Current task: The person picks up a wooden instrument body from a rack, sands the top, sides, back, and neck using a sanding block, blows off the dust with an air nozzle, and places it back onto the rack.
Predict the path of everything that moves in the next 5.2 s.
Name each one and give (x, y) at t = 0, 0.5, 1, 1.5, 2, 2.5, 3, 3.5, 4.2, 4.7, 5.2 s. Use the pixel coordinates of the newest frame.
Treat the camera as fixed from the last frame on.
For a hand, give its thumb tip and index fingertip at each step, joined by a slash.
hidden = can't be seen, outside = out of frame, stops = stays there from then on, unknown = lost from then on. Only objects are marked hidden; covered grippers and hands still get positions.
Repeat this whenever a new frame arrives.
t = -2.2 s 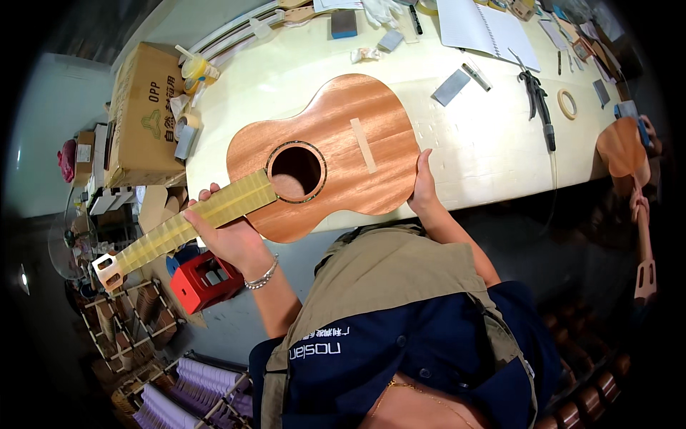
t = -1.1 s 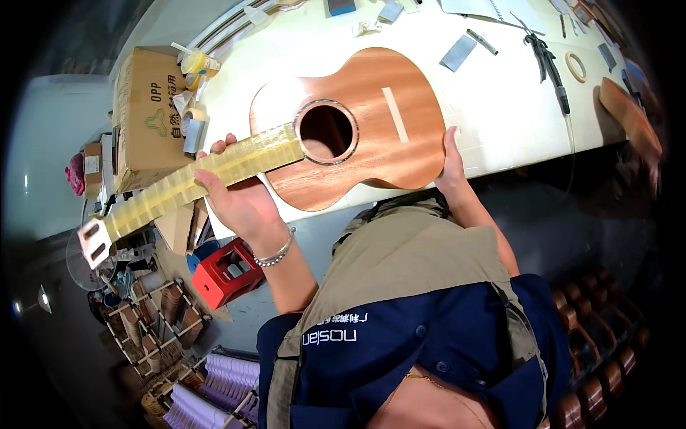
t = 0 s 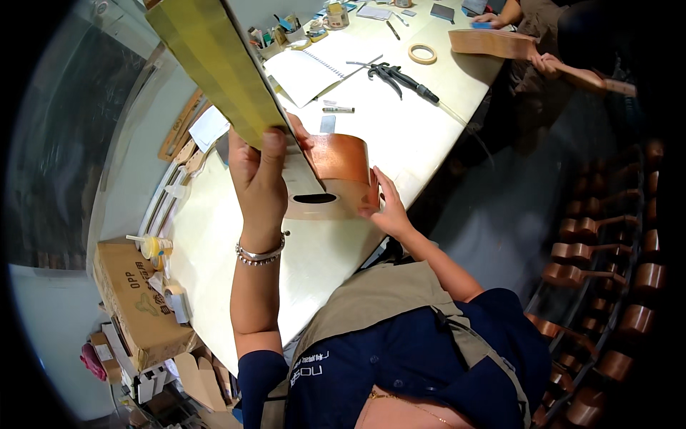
wooden ukulele with taped fretboard: (317, 180) (279, 154) (322, 138) (274, 169) (256, 235) (256, 231) (250, 216) (255, 221) (267, 236) (277, 244) (276, 246)
thin grey sanding pad: (328, 124) (328, 124) (328, 124) (328, 124) (327, 137) (282, 204) (260, 192) (217, 198) (256, 209) (267, 211) (311, 181)
left hand: (264, 126)/(281, 111) (215, 96)/(222, 78) (323, 48)/(325, 49) (183, 118)/(184, 106) (164, 254)/(172, 253) (135, 247)/(150, 244) (124, 232)/(146, 231) (147, 246)/(152, 252) (158, 284)/(161, 290) (169, 306)/(175, 314) (170, 314)/(180, 321)
right hand: (361, 211)/(376, 166) (366, 228)/(369, 194) (349, 154)/(366, 105) (370, 166)/(354, 159) (322, 157)/(329, 127) (310, 218)/(285, 208) (293, 214)/(263, 206) (258, 231)/(223, 213) (284, 234)/(263, 209) (296, 241)/(272, 216) (312, 202)/(300, 179)

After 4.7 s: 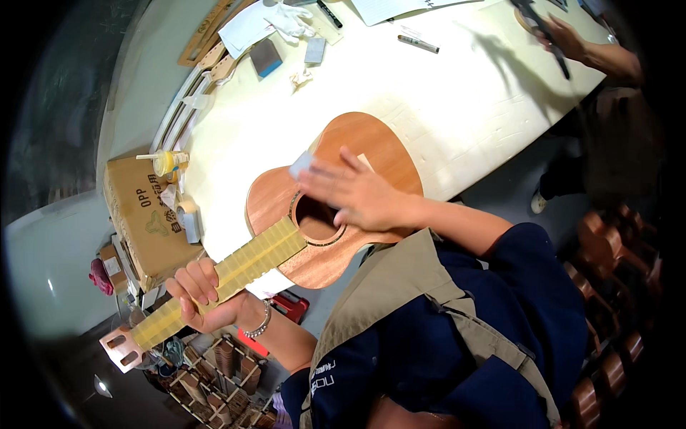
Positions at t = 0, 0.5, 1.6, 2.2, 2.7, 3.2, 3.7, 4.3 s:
wooden ukulele with taped fretboard: (314, 218) (312, 214) (310, 222) (307, 209) (317, 208) (318, 198) (298, 202) (289, 203)
thin grey sanding pad: (309, 172) (370, 128) (384, 142) (307, 233) (297, 257) (318, 254) (391, 183) (428, 79)
left hand: (180, 299)/(187, 301) (182, 300)/(193, 302) (186, 303)/(200, 302) (181, 288)/(196, 290) (165, 273)/(181, 273) (172, 286)/(190, 280) (179, 299)/(192, 297) (135, 322)/(157, 286)
right hand: (336, 205)/(312, 170) (364, 150)/(355, 118) (374, 181)/(361, 146) (313, 270)/(298, 222) (348, 267)/(310, 263) (362, 284)/(323, 259) (397, 212)/(397, 172) (425, 126)/(422, 85)

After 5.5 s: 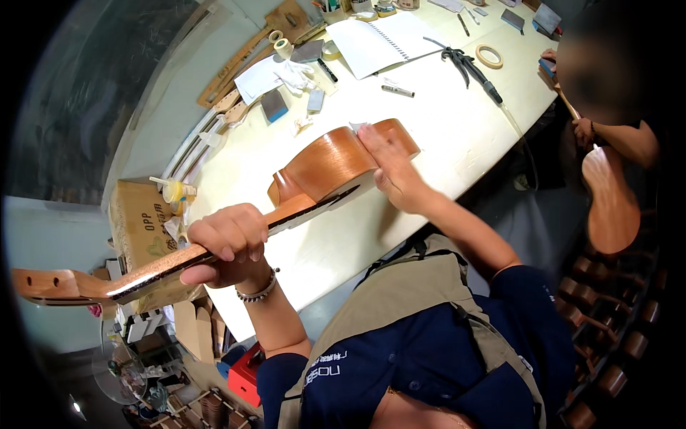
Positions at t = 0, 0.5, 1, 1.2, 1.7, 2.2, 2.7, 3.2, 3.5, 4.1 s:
wooden ukulele with taped fretboard: (322, 177) (307, 182) (275, 219) (283, 238) (293, 237) (302, 252) (263, 243) (264, 172) (259, 178) (263, 197)
thin grey sanding pad: (362, 135) (354, 141) (294, 179) (305, 159) (252, 209) (343, 171) (327, 152) (270, 137) (277, 165) (307, 155)
left hand: (180, 286)/(226, 255) (185, 296)/(211, 279) (205, 277)/(214, 274) (244, 282)/(248, 276) (247, 276)/(249, 268) (247, 279)/(253, 271) (192, 267)/(203, 268) (225, 153)/(215, 153) (209, 169)/(213, 164) (204, 205)/(210, 212)
right hand: (371, 170)/(364, 129) (360, 170)/(351, 131) (301, 220)/(287, 180) (315, 188)/(305, 158) (268, 253)/(247, 220) (351, 179)/(348, 167) (341, 160)/(325, 149) (286, 205)/(276, 146) (279, 208)/(261, 138) (325, 178)/(312, 150)

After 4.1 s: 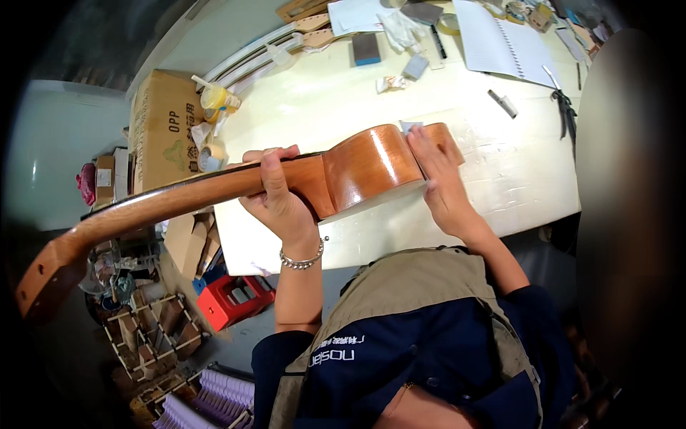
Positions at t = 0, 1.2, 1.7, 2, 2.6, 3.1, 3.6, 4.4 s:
wooden ukulele with taped fretboard: (354, 172) (316, 202) (329, 202) (325, 201) (327, 199) (325, 210) (321, 208) (339, 203)
thin grey sanding pad: (413, 137) (390, 136) (336, 151) (383, 119) (288, 218) (317, 233) (410, 178) (354, 171)
left hand: (270, 152)/(272, 161) (222, 239)/(230, 233) (235, 239)/(244, 247) (234, 241)/(244, 251) (240, 244)/(248, 253) (236, 253)/(250, 262) (233, 247)/(247, 260) (233, 245)/(251, 257)
right hand: (427, 177)/(418, 133) (394, 160)/(394, 130) (334, 187)/(325, 147) (366, 142)/(363, 115) (324, 250)/(302, 211) (345, 270)/(330, 230) (393, 225)/(392, 189) (364, 214)/(353, 177)

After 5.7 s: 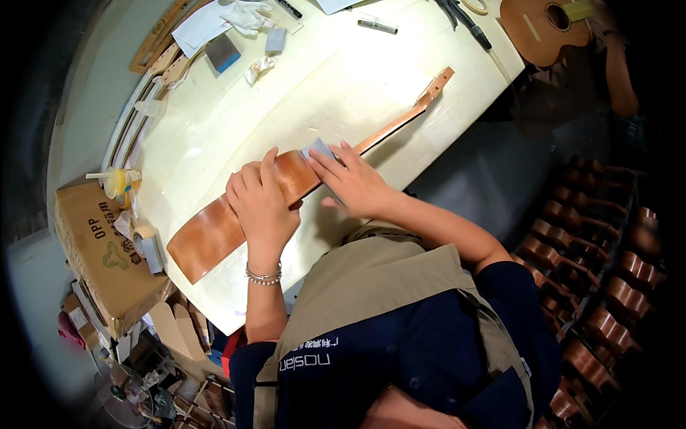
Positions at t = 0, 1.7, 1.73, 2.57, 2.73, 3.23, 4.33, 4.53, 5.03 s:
wooden ukulele with taped fretboard: (289, 184) (289, 181) (287, 181) (294, 207) (294, 207) (292, 210) (280, 172) (283, 175) (271, 156)
thin grey sanding pad: (322, 161) (423, 78) (443, 62) (443, 72) (443, 75) (396, 108) (327, 160) (324, 125) (391, 90)
left hand: (291, 200)/(275, 153) (288, 200)/(270, 157) (289, 200)/(271, 157) (343, 225)/(320, 196) (331, 220)/(319, 195) (331, 218)/(324, 190) (300, 188)/(265, 147) (302, 192)/(268, 153) (279, 159)/(253, 123)
right hand: (325, 198)/(311, 156) (428, 101)/(427, 71) (432, 95)/(432, 65) (426, 109)/(432, 79) (438, 106)/(439, 75) (397, 142)/(393, 111) (331, 203)/(321, 162) (337, 161)/(325, 128) (379, 116)/(388, 85)

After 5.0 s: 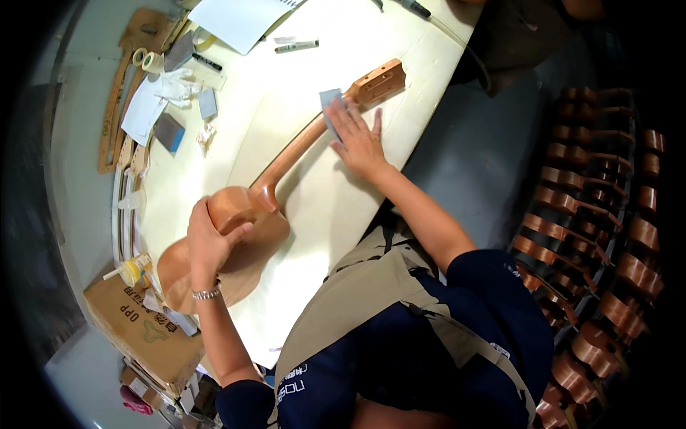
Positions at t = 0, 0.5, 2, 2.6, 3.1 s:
wooden ukulele with taped fretboard: (238, 225) (261, 241) (264, 240) (286, 250) (286, 253)
thin grey sanding pad: (333, 110) (380, 79) (394, 26) (368, 62) (334, 108)
left hand: (245, 226)/(212, 201) (278, 253)/(237, 237) (277, 159)/(274, 156) (319, 154)/(314, 134) (330, 157)/(324, 137)
right hand: (331, 141)/(327, 109) (378, 114)/(374, 85) (406, 67)/(392, 30) (377, 92)/(368, 62) (351, 152)/(333, 117)

